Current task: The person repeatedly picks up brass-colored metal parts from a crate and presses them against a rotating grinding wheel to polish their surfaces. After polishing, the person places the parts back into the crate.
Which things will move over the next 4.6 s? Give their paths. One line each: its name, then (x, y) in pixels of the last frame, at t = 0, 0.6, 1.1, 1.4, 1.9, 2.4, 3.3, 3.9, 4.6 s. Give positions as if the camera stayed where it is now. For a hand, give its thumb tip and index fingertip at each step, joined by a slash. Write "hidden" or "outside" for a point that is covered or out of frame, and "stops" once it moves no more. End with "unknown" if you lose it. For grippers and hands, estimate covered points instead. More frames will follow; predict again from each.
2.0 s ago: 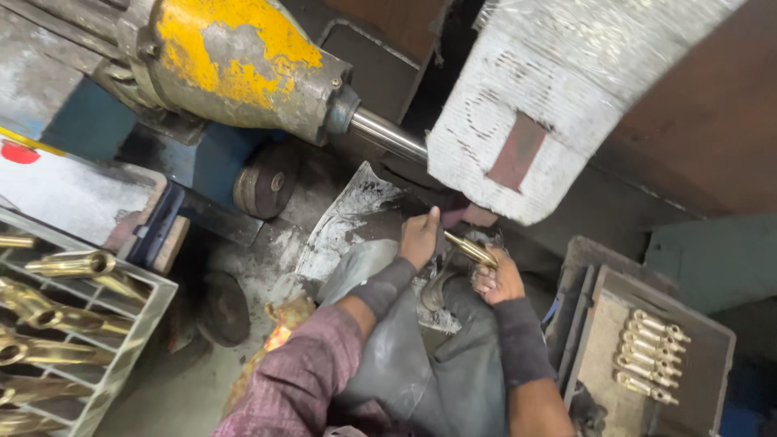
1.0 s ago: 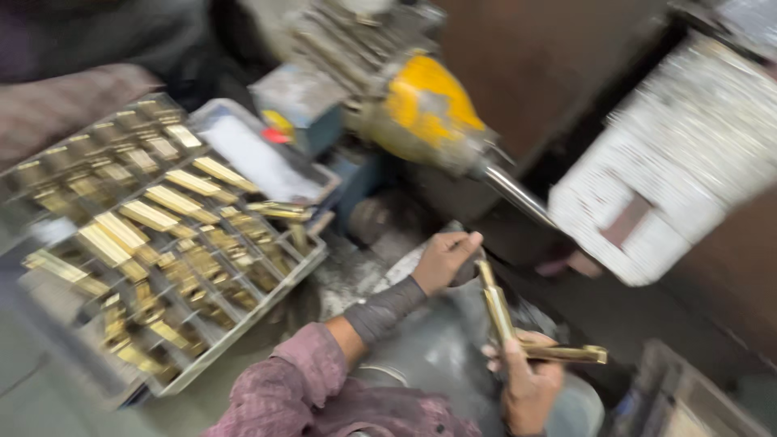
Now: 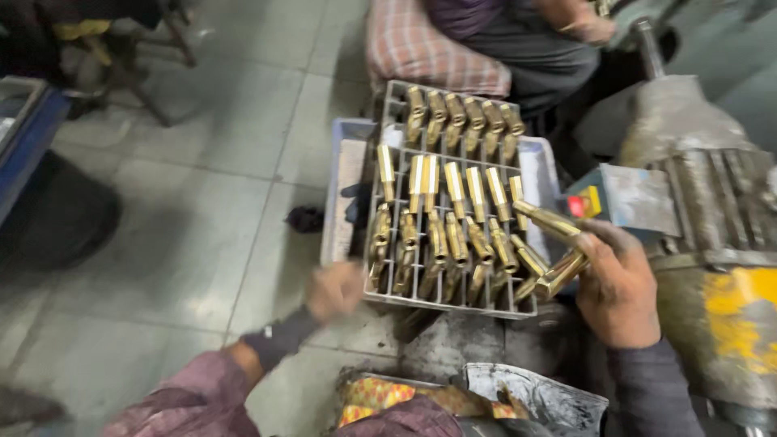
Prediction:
angled brass spout: (568, 243) (499, 203) (540, 250) (537, 256) (545, 243) (521, 239) (534, 258) (509, 265) (404, 100)
dark grey grip pad: hidden hidden hidden hidden hidden (488, 264) (471, 261) (469, 263) hidden
left hand: (363, 280)/(355, 281) (436, 180)/(416, 182) (495, 236)/(505, 209) (489, 231)/(496, 209) (501, 259)/(488, 269) (510, 282)/(508, 276) (502, 236)/(506, 248) (499, 228)/(507, 223) (407, 91)/(407, 85)
right hand: (590, 262)/(576, 233) (516, 225)/(500, 201) (546, 276)/(535, 251) (542, 274)/(520, 255) (540, 265)/(531, 238) (521, 261)/(511, 233) (534, 265)/(527, 240) (529, 272)/(528, 251) (607, 386)/(642, 381)

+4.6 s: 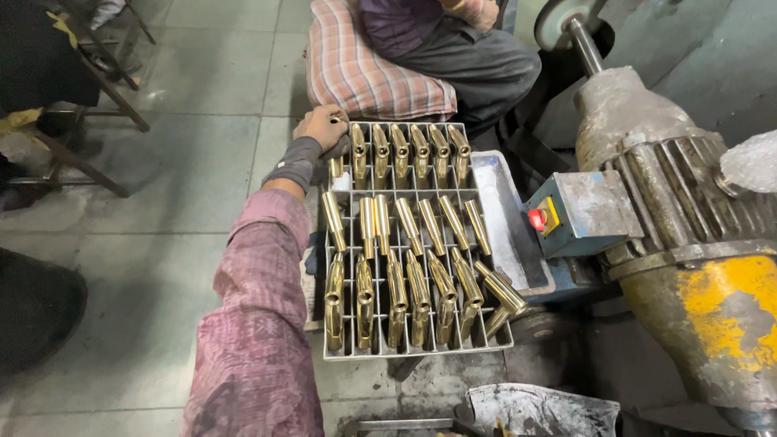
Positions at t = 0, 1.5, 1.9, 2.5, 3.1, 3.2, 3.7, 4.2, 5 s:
angled brass spout: (338, 140) (344, 169) (350, 173) (362, 182) (362, 182) (362, 182) hidden hidden hidden
angled brass spout: (358, 151) (358, 151) (362, 154) (363, 116) outside outside outside outside outside
left hand: (347, 124)/(347, 118) (350, 143)/(340, 136) (370, 149)/(358, 144) (368, 121)/(350, 119) outside outside outside outside outside

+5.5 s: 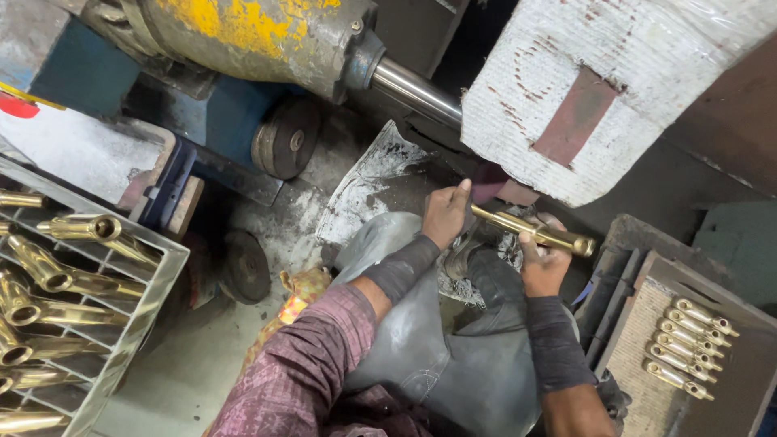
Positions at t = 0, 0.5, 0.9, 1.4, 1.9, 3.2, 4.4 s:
angled brass spout: (528, 229) (508, 223) (515, 226) (512, 226) (513, 230) (520, 231) (518, 235)
right hand: (524, 234)/(541, 218) (534, 223)/(543, 207) (525, 237)/(535, 221) (520, 237)/(532, 219) (528, 233)/(525, 224) (537, 230)/(552, 212) (538, 231)/(521, 226)

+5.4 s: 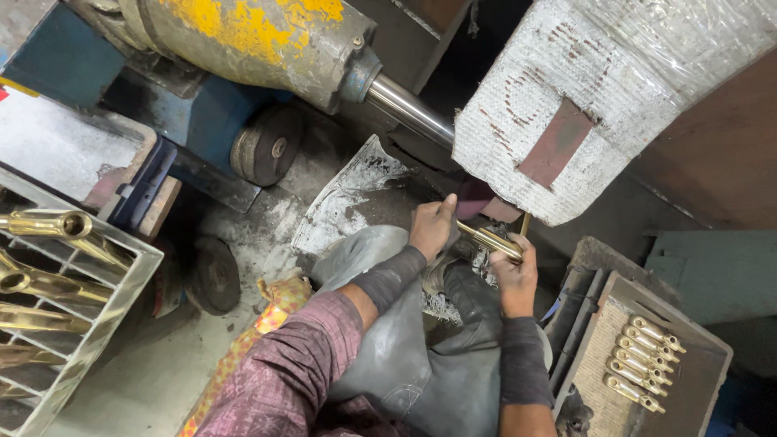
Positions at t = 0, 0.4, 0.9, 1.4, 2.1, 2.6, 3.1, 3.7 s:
angled brass spout: (498, 243) (495, 247) (489, 265) (446, 323) outside outside outside outside
dark grey grip pad: (452, 233) (451, 229) (441, 233) (411, 251) (180, 379) outside hidden hidden
left hand: (454, 195)/(449, 222) (451, 191)/(446, 219) (445, 191)/(448, 219) (412, 209)/(421, 244) (197, 367)/(190, 357) outside outside outside
right hand: (498, 253)/(510, 234) (496, 260)/(504, 249) (499, 271)/(494, 283) (437, 335)/(459, 334) (101, 263)/(125, 237) outside outside outside

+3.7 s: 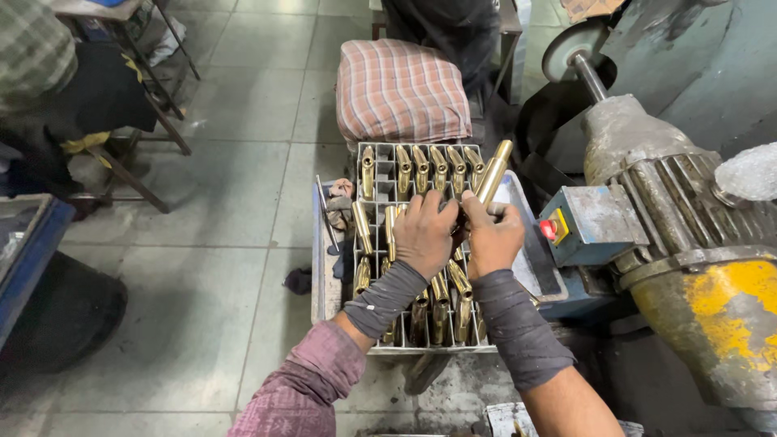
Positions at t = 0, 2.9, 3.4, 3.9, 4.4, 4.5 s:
angled brass spout: (489, 182) hidden (444, 204) hidden hidden hidden
angled brass spout: (403, 170) (418, 138) outside outside outside outside
left hand: (445, 220)/(450, 209) (427, 151)/(413, 160) outside outside outside outside
right hand: (469, 195)/(479, 206) outside outside outside outside outside

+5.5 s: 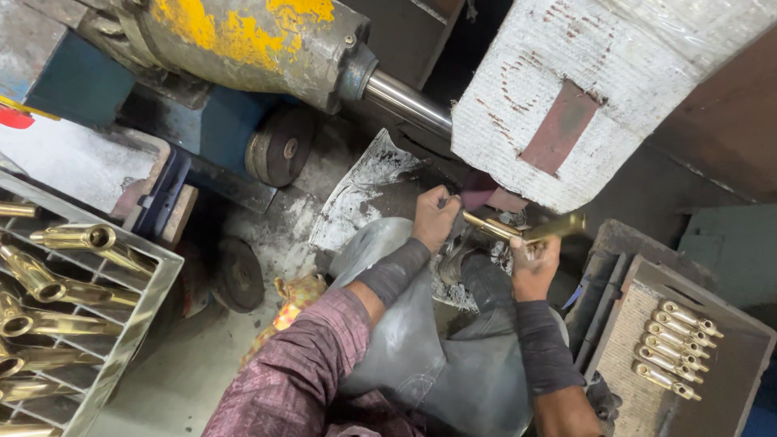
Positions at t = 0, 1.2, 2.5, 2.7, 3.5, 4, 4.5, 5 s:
angled brass spout: (516, 233) (502, 232) (514, 238) (500, 234) (504, 235) (514, 247) (500, 232) (505, 236)
right hand: (516, 238)/(541, 219) (511, 243)/(523, 227) (527, 240)/(537, 221) (529, 233)/(538, 218) (513, 248)/(519, 233) (550, 249)/(523, 237) (529, 238)/(541, 223) (511, 250)/(523, 234)

